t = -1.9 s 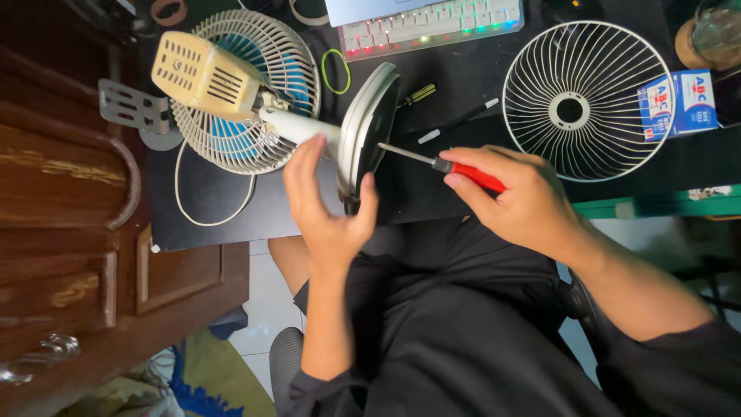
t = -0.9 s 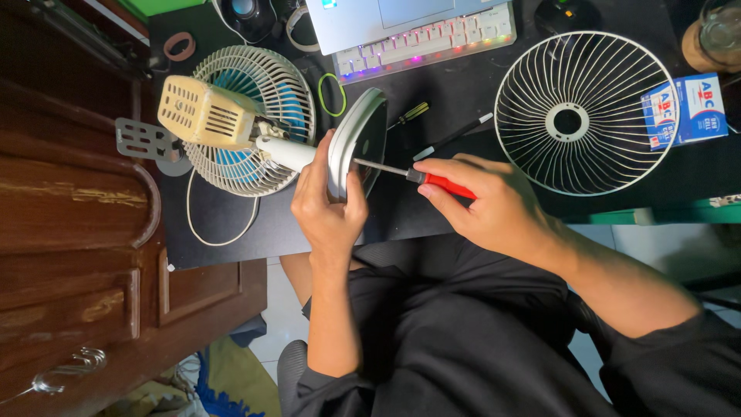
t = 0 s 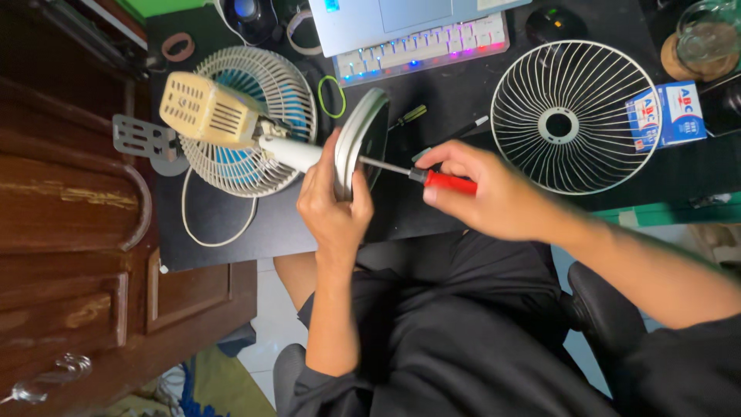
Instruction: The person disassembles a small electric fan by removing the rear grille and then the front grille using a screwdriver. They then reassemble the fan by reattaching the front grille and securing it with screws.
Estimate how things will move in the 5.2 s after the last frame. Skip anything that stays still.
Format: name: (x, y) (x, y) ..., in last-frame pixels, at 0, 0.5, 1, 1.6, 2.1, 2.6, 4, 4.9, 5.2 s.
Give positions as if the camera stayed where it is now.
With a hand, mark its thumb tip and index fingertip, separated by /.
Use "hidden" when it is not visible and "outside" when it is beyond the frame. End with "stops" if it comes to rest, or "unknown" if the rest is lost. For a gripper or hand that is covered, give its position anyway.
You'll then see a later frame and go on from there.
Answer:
cream desk fan with blue blades: (261, 133) (259, 139) (253, 133) (251, 135) (260, 137) (277, 137) (277, 135) (281, 128) (275, 131)
red-handled screwdriver: (426, 177) (428, 177) (427, 171) (421, 177) (426, 179) (467, 146) (446, 139) (447, 180) (441, 176)
left hand: (355, 163)/(336, 126) (356, 164)/(337, 128) (356, 160)/(335, 125) (356, 161)/(334, 127) (357, 162)/(337, 131) (389, 157)/(364, 106) (384, 129)/(376, 122) (368, 185)/(332, 176) (393, 204)/(342, 183)
right hand: (427, 200)/(418, 177) (428, 201)/(421, 175) (428, 191)/(417, 167) (426, 187)/(407, 167) (426, 201)/(408, 174) (465, 161)/(462, 136) (458, 148)/(456, 130) (447, 184)/(445, 168) (440, 190)/(438, 173)

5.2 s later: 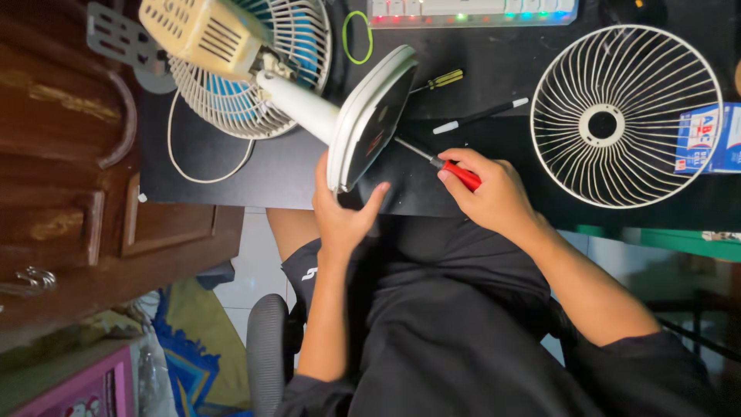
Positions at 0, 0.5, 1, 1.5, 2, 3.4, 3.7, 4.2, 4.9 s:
cream desk fan with blue blades: (266, 75) (267, 83) (260, 87) (262, 86) (261, 86) (263, 86) (266, 86) (255, 86) (249, 87)
red-handled screwdriver: (443, 164) (440, 165) (433, 168) (433, 169) (433, 171) (430, 170) (433, 168) (432, 164) (457, 137)
left hand: (385, 185)/(335, 150) (369, 171)/(344, 151) (366, 168)/(346, 149) (369, 163)/(354, 149) (368, 162)/(354, 151) (369, 162)/(354, 153) (370, 163)/(358, 152) (369, 162)/(356, 146) (336, 210)/(316, 188)
right hand: (439, 179)/(441, 161) (437, 176)/(440, 159) (433, 177)/(433, 164) (432, 178)/(432, 162) (430, 179)/(431, 162) (428, 177)/(431, 163) (427, 179)/(428, 160) (439, 166)/(421, 174) (450, 160)/(449, 141)

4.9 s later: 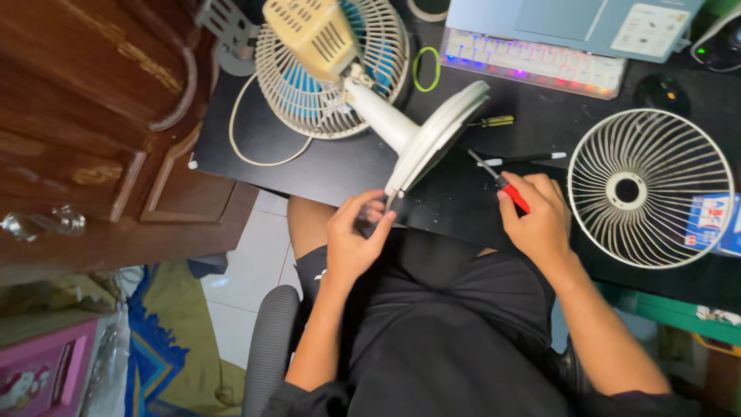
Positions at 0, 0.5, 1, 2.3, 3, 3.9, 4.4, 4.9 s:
cream desk fan with blue blades: (354, 87) (354, 87) (350, 87) (396, 82) (384, 99) (388, 88) stops
round white wire fan grille: (646, 189) (646, 189) (646, 189) (646, 189) (646, 189) (712, 213) (636, 263) (617, 214)
red-handled screwdriver: (504, 184) (502, 190) (528, 199) stops
left hand: (392, 214)/(381, 190) (346, 181)/(357, 163) (362, 109)/(383, 108) (380, 139)/(379, 123) (358, 120)/(352, 110) (514, 252)/(515, 240) (622, 296)/(608, 247) (576, 271)/(533, 207)
right hand: (503, 199)/(507, 182) (482, 179)/(500, 149) (420, 140)/(437, 124) (446, 210)/(483, 125) (354, 232)/(373, 198) (620, 241)/(630, 227) (663, 319)/(673, 295) (704, 278)/outside

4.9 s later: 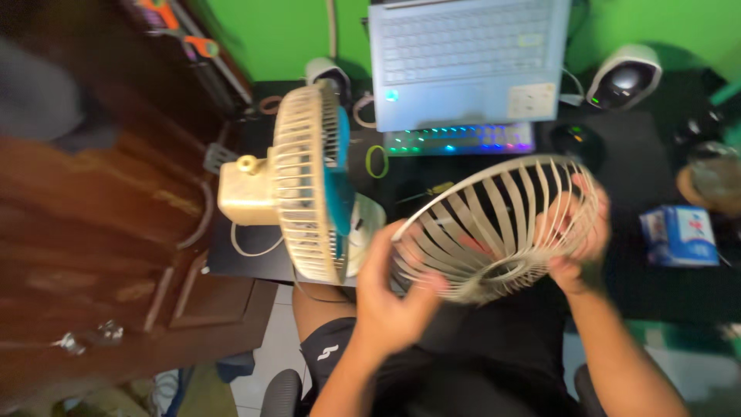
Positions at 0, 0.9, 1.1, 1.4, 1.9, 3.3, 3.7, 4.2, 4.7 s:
cream desk fan with blue blades: (303, 195) (290, 214) (285, 211) (279, 214) (289, 222) (288, 221) (295, 214) (294, 209) (295, 219)
round white wire fan grille: (500, 229) (364, 250) (347, 252) (340, 244) (334, 228) (330, 225) (327, 216) (317, 210) (320, 221)
left hand: (448, 278)/(415, 238) (274, 268)/(233, 228) (267, 279)/(225, 236) (264, 287)/(222, 245) (291, 315)/(259, 289) (274, 304)/(265, 286) (274, 292)/(224, 286) (318, 298)/(235, 272) (326, 283)/(222, 268)
right hand: (568, 262)/(587, 167) (427, 207)/(394, 198) (406, 215)/(377, 200) (402, 215)/(376, 204) (397, 217)/(374, 204) (392, 207)/(366, 171) (384, 187)/(364, 167) (386, 184)/(353, 185) (381, 177)/(347, 170)

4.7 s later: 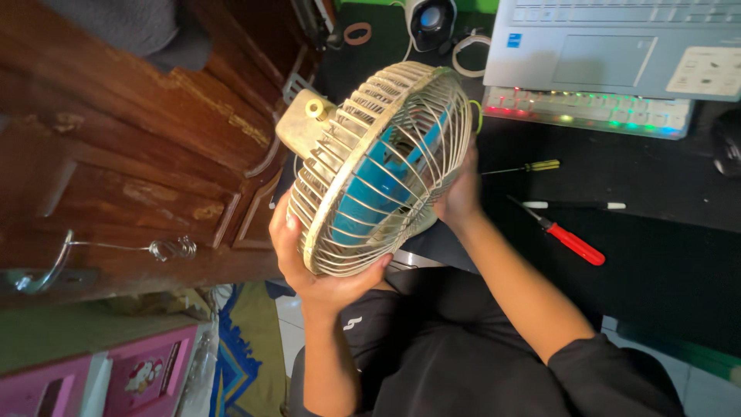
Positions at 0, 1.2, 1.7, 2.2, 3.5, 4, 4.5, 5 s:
cream desk fan with blue blades: (365, 164) (379, 192) (393, 186) (406, 183) (393, 182) (395, 180) (394, 183) (396, 186)
round white wire fan grille: (396, 180) (356, 169) (371, 163) (388, 156) (378, 148) (377, 146) (377, 151) (380, 152)
small yellow-handled screwdriver: (528, 168) (528, 168) (528, 168) (528, 168) (529, 165) (507, 240) (481, 246) (512, 248)
left hand: (389, 251)/(287, 217) (304, 216)/(271, 180) (312, 190)/(302, 162) (407, 249)/(335, 213) (417, 237)/(378, 210) (417, 231)/(383, 209) (424, 236)/(399, 213) (424, 236)/(398, 211)
right hand: (473, 136)/(434, 118) (439, 180)/(443, 108) (447, 156)/(443, 117) (474, 153)/(465, 119) (532, 176)/(538, 161) (514, 240)/(520, 231) (478, 257)/(485, 238) (519, 286)/(512, 254)

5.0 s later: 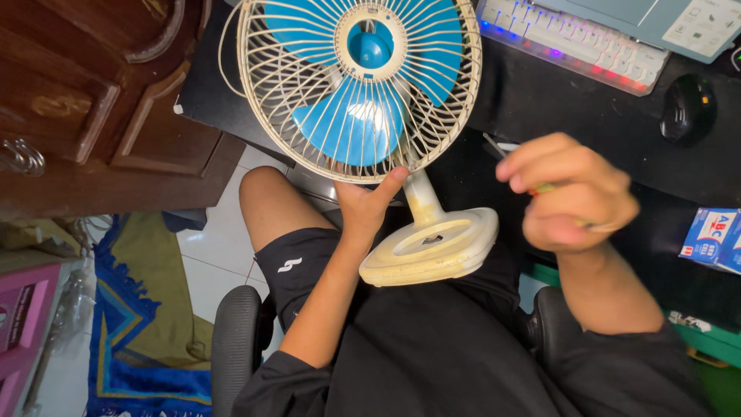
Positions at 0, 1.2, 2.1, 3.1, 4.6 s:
round white wire fan grille: (364, 56) (367, 60) (356, 75) (365, 60) (378, 69)
small yellow-handled screwdriver: (544, 189) (478, 208) (475, 129) (502, 196) (492, 121)
left hand: (404, 170)/(374, 137) (406, 172)/(377, 144) (401, 169)/(375, 143) (393, 179)/(366, 141) (392, 187)/(370, 149)
right hand: (554, 232)/(528, 196) (513, 260)/(484, 225) (495, 68)/(486, 136) (653, 219)/(552, 223) (453, 159)/(489, 72)

